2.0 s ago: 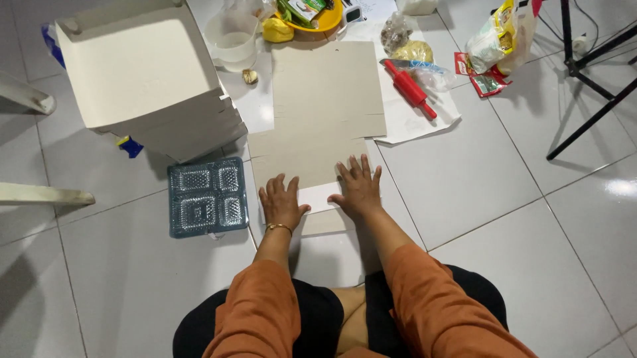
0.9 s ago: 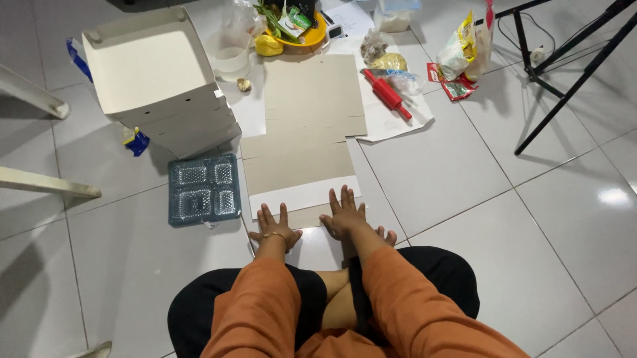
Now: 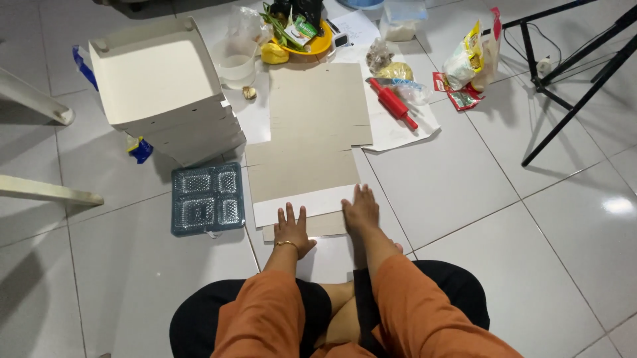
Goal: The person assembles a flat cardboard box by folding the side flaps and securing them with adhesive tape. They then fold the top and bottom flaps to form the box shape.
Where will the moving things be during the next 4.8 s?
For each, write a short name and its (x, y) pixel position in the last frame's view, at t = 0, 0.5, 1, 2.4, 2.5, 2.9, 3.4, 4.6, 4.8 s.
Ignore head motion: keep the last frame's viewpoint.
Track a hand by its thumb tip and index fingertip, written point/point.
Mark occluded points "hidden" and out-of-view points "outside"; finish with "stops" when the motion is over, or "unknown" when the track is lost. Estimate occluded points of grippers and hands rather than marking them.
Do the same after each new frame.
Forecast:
grey and white cardboard box blank: (304, 181) (305, 166) (324, 180) (308, 196) (307, 194) (303, 185) stops
left hand: (314, 240)/(301, 208) (335, 191)/(302, 177) (325, 178)/(329, 162) (300, 233)/(304, 227) (297, 229)/(299, 224) (294, 219)/(283, 204) (309, 228)/(309, 209) (300, 253)/(288, 223) (311, 234)/(295, 199)
right hand: (343, 200)/(358, 186) (348, 181)/(350, 175) (321, 235)/(329, 207) (325, 229)/(325, 224) (325, 227)/(327, 222) (324, 214)/(328, 191) (315, 224)/(312, 205) (337, 214)/(358, 202) (353, 201)/(371, 192)

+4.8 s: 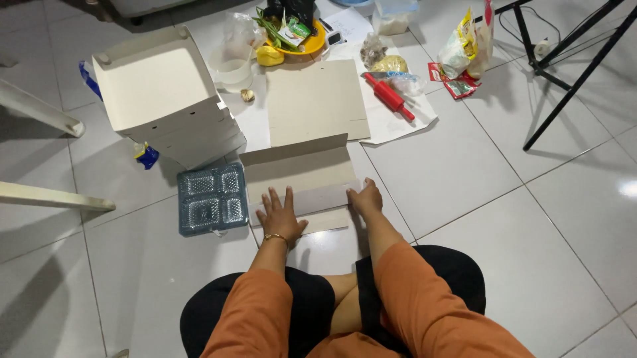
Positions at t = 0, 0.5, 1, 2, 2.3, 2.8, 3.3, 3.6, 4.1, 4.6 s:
grey and white cardboard box blank: (301, 179) (303, 178) (306, 162) (303, 173) stops
left hand: (306, 222)/(289, 188) (328, 203)/(329, 178) (311, 187)/(327, 165) (292, 217)/(298, 199) (292, 217)/(299, 207) (295, 214)/(295, 211) (295, 207)/(281, 190) (296, 208)/(286, 191) (308, 224)/(306, 207) (300, 225)/(301, 206)
right hand: (349, 190)/(367, 181) (356, 180)/(352, 170) (346, 175)/(341, 160) (320, 213)/(316, 204) (320, 215)/(322, 209) (330, 208)/(326, 201) (331, 201)/(331, 175) (329, 199)/(332, 175) (315, 225)/(313, 204) (318, 223)/(325, 200)

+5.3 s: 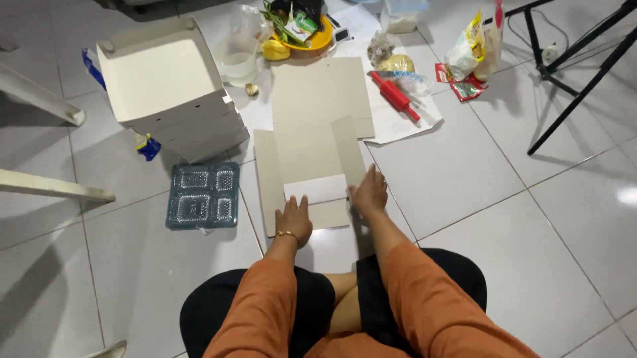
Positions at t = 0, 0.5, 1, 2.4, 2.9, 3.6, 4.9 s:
grey and white cardboard box blank: (311, 166) (273, 148) (323, 119) (303, 184) stops
left hand: (304, 221)/(304, 197) (335, 147)/(309, 144) (306, 162)/(319, 156) (294, 218)/(296, 216) (289, 219)/(294, 219) (289, 208)/(278, 194) (293, 225)/(296, 208)
right hand: (351, 188)/(374, 166) (325, 193)/(325, 195) (354, 139)/(392, 110) (318, 221)/(317, 208) (325, 206)/(320, 200) (319, 198)/(325, 173) (306, 229)/(306, 204)

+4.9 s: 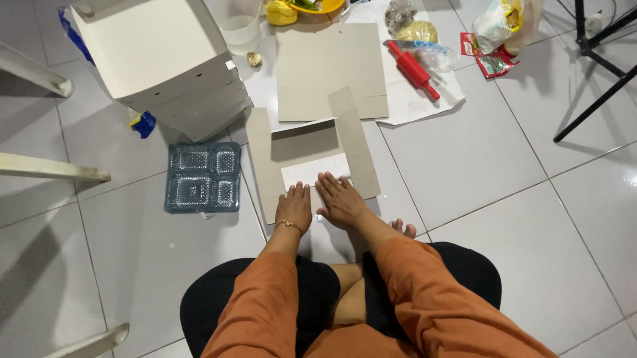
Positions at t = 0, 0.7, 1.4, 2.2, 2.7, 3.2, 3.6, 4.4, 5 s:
left hand: (303, 205)/(307, 187) (296, 205)/(295, 188) (295, 204)/(296, 188) (304, 185)/(284, 160) (362, 188)/(356, 149) (337, 157)/(338, 134) (340, 153)/(342, 137) (344, 138)/(326, 127) (342, 141)/(331, 138)
right hand: (317, 210)/(318, 183) (326, 203)/(337, 175) (326, 208)/(339, 176) (370, 171)/(389, 153) (355, 151)/(355, 147) (340, 157)/(343, 124) (338, 157)/(338, 133) (342, 143)/(336, 131) (356, 133)/(353, 136)

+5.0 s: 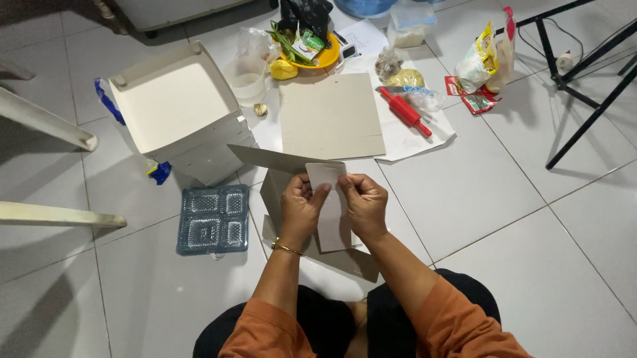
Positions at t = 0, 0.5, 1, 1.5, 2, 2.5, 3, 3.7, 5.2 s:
grey and white cardboard box blank: (307, 206) (305, 207) (300, 179) (330, 179) (330, 193) (329, 201) (329, 204) (329, 203) (323, 203)
left hand: (330, 185)/(320, 182) (333, 189)/(324, 190) (288, 175)/(287, 167) (320, 202)/(323, 199) (320, 195)/(321, 186) (323, 194)/(321, 195) (318, 193)/(310, 198) (320, 191)/(310, 174) (305, 190)/(311, 193)
right hand: (342, 177)/(340, 180) (343, 173)/(340, 179) (311, 217)/(306, 213) (324, 198)/(332, 182) (328, 189)/(340, 153) (327, 189)/(331, 158) (325, 191)/(323, 171) (321, 191)/(319, 181) (324, 192)/(321, 190)

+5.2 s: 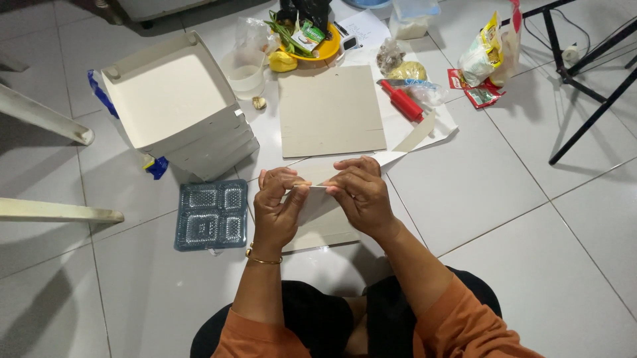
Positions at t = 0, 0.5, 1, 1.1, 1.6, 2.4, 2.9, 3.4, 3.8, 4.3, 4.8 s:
grey and white cardboard box blank: (323, 199) (327, 192) (324, 179) (329, 175) (316, 193) (324, 197) (325, 196) (324, 194) (325, 196) (321, 183) (319, 181)
left hand: (306, 185)/(311, 188) (230, 168)/(248, 179) (272, 170)/(244, 153) (307, 183)/(290, 164) (321, 188)/(313, 159) (323, 192)/(327, 178) (319, 192)/(321, 180) (323, 191)/(324, 186) (315, 186)/(319, 187) (248, 176)/(255, 182) (310, 185)/(278, 147)
right hand: (325, 188)/(322, 185) (423, 135)/(444, 109) (373, 153)/(375, 156) (359, 161)/(364, 165) (329, 185)/(331, 182) (329, 185)/(336, 171) (339, 179)/(338, 180) (335, 182)/(335, 182) (323, 198)/(328, 161) (380, 156)/(407, 117) (331, 162)/(335, 118)

